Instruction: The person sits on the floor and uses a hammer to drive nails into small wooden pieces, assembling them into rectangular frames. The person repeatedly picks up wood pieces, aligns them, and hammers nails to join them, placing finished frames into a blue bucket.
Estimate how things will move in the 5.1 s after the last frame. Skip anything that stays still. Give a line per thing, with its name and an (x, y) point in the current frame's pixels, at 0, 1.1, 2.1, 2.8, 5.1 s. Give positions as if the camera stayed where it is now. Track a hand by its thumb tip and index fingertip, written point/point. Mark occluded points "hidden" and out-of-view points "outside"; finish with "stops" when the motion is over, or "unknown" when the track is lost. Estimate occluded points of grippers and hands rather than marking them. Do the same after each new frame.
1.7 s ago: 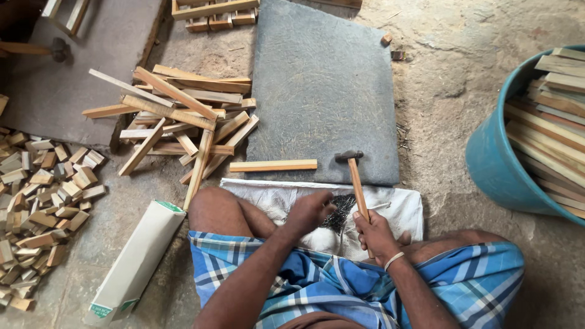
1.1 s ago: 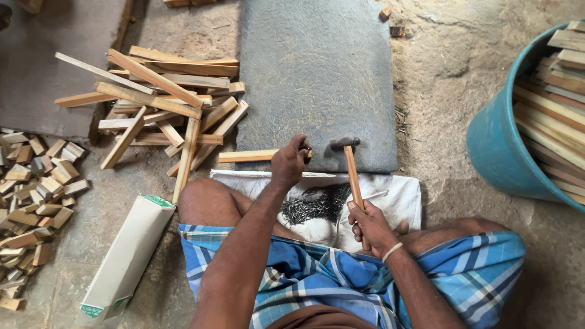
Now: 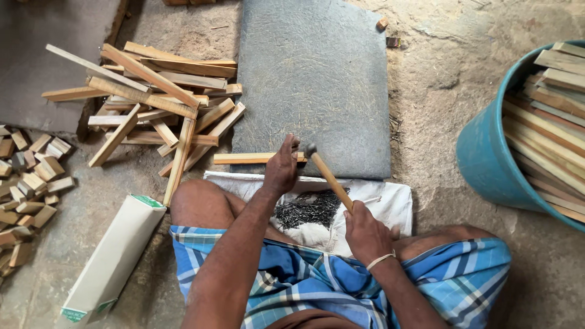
wooden-handled hammer: (331, 180) (334, 192) (343, 185) (337, 178) hidden
left hand: (295, 155)/(291, 135) (324, 220)/(327, 216) (295, 160)/(298, 148) (293, 161)/(295, 148) unknown
right hand: (345, 216)/(354, 214) (339, 223)/(340, 229) (340, 216)/(341, 221) (346, 216)/(354, 213) (519, 186)/(567, 149)

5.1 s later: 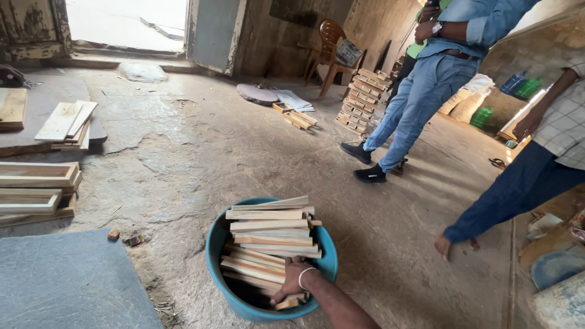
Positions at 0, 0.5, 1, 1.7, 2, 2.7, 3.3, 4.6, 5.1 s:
bundle of wooden strips: (261, 270) (256, 266) (268, 262) outside outside stops
right hand: (275, 304)/(290, 257) (272, 297)/(289, 250) (293, 309)/(313, 250) outside outside outside outside outside outside

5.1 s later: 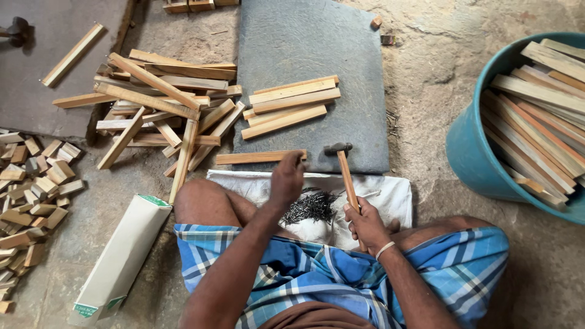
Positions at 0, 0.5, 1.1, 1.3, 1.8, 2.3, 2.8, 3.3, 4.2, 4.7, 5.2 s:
wooden-handled hammer: (348, 180) (346, 177) (332, 172) (347, 164) (351, 173) (353, 179) (331, 179) (342, 177) (343, 177) (343, 177) (332, 171)
left hand: (302, 165)/(303, 156) (299, 152)/(302, 140) (305, 154)/(301, 140) (299, 152)/(298, 131) (301, 150)/(307, 138) (241, 150)/(223, 139) (313, 205)/(319, 201) (317, 205)/(317, 198) (287, 164)/(284, 148) (294, 148)/(295, 140) (294, 149)/(295, 144)
right hand: (345, 206)/(344, 204) (346, 206)/(341, 203) (343, 202)/(353, 190) (355, 205)/(362, 192) (352, 203)/(358, 204) (354, 209)/(357, 218) (335, 207)/(336, 213) (339, 206)/(342, 209) (339, 207)/(341, 211) (339, 207)/(341, 211) (341, 205)/(351, 200)

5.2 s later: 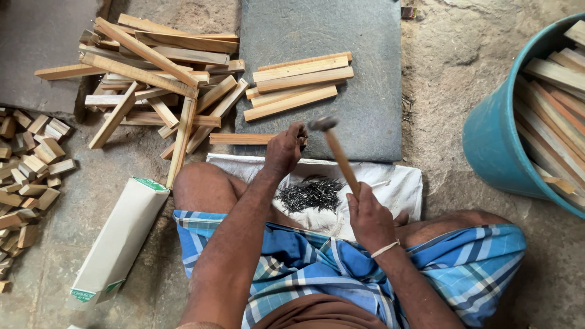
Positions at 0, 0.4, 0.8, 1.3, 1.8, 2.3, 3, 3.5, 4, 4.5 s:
wooden-handled hammer: (341, 160) (385, 169) (360, 162) (367, 160) (367, 158) (352, 168) (352, 168) (352, 167) (342, 162) (345, 155)
reddish-brown wooden strip: (257, 139) (257, 140) (257, 144) (117, 42) stops
light tan wooden strip: hidden hidden hidden hidden (298, 127) (268, 139) (268, 139) (263, 137) stops
left hand: (299, 134)/(301, 128) (294, 138)/(296, 118) (286, 149)/(301, 136) (263, 108)/(250, 84) (260, 134)/(260, 145) (307, 184)/(310, 179) (309, 156)/(311, 148) (308, 134)/(309, 123) stops
right hand: (349, 196)/(359, 191) (366, 199)/(377, 186) (360, 195)/(366, 199) (360, 191)/(361, 200) (359, 189)/(360, 196) (353, 200)/(354, 208) (349, 199)/(350, 204) (349, 197)/(351, 203) (351, 197)/(361, 192) (353, 195)/(362, 188)

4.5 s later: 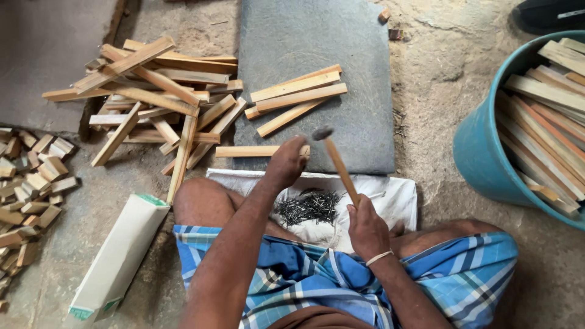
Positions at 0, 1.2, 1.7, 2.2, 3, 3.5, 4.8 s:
wooden-handled hammer: (341, 169) (343, 180) (345, 178) (344, 179) (333, 178) (332, 173) (363, 172)
light tan wooden strip: (262, 151) (258, 157) (258, 157) (259, 157) (254, 156) (255, 158) (118, 140)
pinkish-brown wooden strip: (302, 97) (302, 97) (302, 97) (302, 97) (302, 97) (302, 97) (288, 151)
left hand: (304, 152)/(306, 138) (321, 214)/(327, 209) (321, 201)/(323, 196) (298, 152)/(301, 143) (297, 153)/(298, 143) (294, 158)/(295, 140) (273, 150)/(276, 142)
right hand: (349, 208)/(358, 201) (346, 210)/(348, 218) (345, 210)/(348, 215) (347, 208)/(341, 210) (343, 210)/(352, 205) (344, 209)/(352, 201) (356, 203)/(356, 212)

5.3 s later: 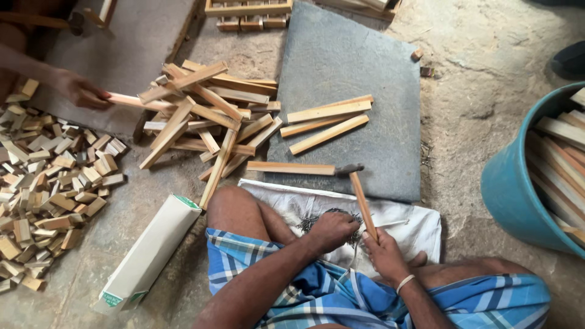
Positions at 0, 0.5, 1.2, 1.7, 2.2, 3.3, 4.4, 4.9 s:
wooden-handled hammer: (362, 202) (371, 199) (371, 199) (355, 195) (367, 191) (362, 204) (370, 200) (370, 200)
left hand: (350, 233)/(350, 230) (344, 230)/(348, 228) (326, 172)/(328, 163) (330, 173)/(328, 162) (327, 180)/(321, 151) (337, 220)/(340, 213) (331, 202)/(331, 201) (322, 175)/(321, 172)
right hand: (364, 233)/(364, 239) (367, 230)/(368, 237) (368, 229)/(368, 237) (365, 231)/(373, 226) (375, 227)/(385, 226) (366, 235)/(367, 245) (366, 231)/(367, 239) (366, 231)/(367, 239)

